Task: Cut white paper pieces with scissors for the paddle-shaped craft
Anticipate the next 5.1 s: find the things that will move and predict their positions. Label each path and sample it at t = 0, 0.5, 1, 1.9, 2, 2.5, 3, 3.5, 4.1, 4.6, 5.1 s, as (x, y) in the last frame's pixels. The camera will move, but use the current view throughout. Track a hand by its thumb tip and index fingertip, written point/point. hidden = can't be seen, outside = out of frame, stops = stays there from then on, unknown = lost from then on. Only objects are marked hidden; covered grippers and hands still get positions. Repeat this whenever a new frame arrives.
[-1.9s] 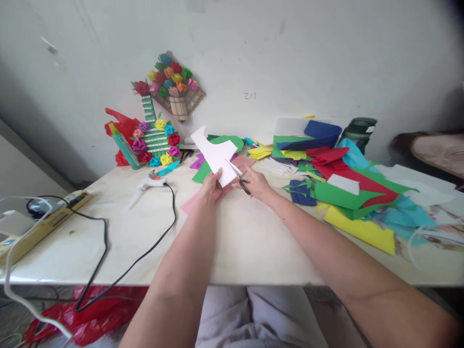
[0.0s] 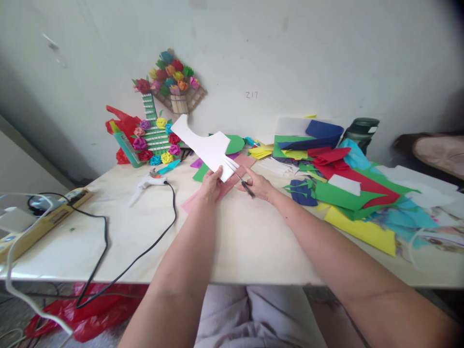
right hand: (237, 189)/(243, 166) (238, 188)/(242, 167) (237, 186)/(242, 166) (235, 187)/(242, 163) (235, 187)/(242, 163) (235, 187)/(247, 161) stops

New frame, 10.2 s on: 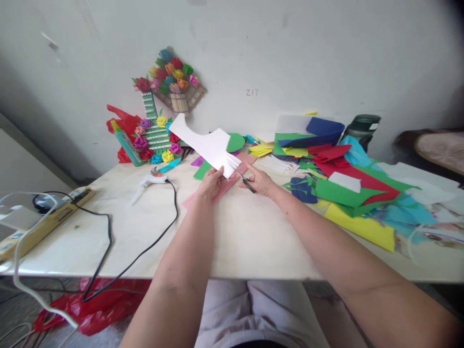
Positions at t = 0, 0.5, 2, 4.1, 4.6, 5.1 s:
white paper sheet: (212, 148) (211, 149) (213, 153) (218, 154) stops

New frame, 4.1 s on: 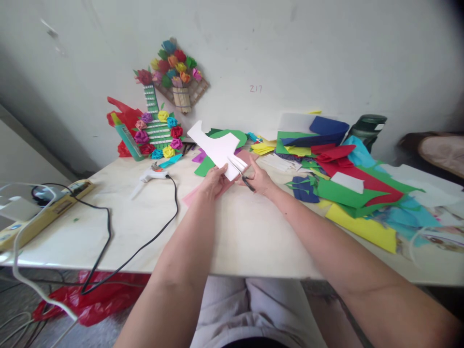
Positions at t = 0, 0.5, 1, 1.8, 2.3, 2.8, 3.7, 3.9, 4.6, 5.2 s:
white paper sheet: (220, 151) (223, 152) (223, 151) (224, 145) (213, 141) stops

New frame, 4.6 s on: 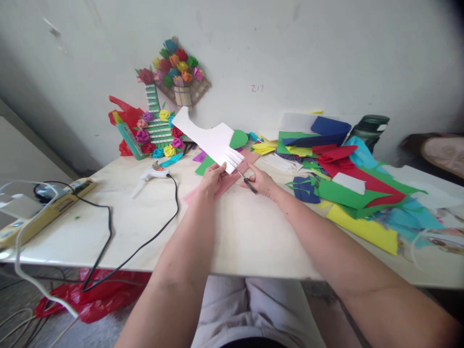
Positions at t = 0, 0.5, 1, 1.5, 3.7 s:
right hand: (240, 184)/(246, 164) (239, 184)/(246, 164) (239, 185)/(246, 160) (240, 184)/(247, 158) (240, 183)/(254, 156)

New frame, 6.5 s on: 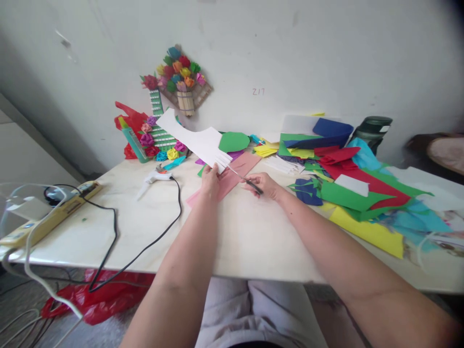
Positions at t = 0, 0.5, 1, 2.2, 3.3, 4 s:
white paper sheet: (202, 144) (245, 149) (257, 156) (226, 144) (251, 150) (250, 152)
black-handled scissors: (247, 181) (269, 169) (272, 171) (260, 173) (253, 173) (252, 175)
left hand: (218, 162)/(219, 160) (232, 168)/(231, 168) (233, 167)/(236, 163) (216, 162)/(215, 158) (231, 166)/(231, 160) (228, 161)/(230, 160)
right hand: (242, 187)/(241, 181) (270, 156)/(269, 162) (264, 164)/(270, 161) (258, 176)/(259, 181) (247, 178)/(251, 183) (245, 179)/(251, 184)

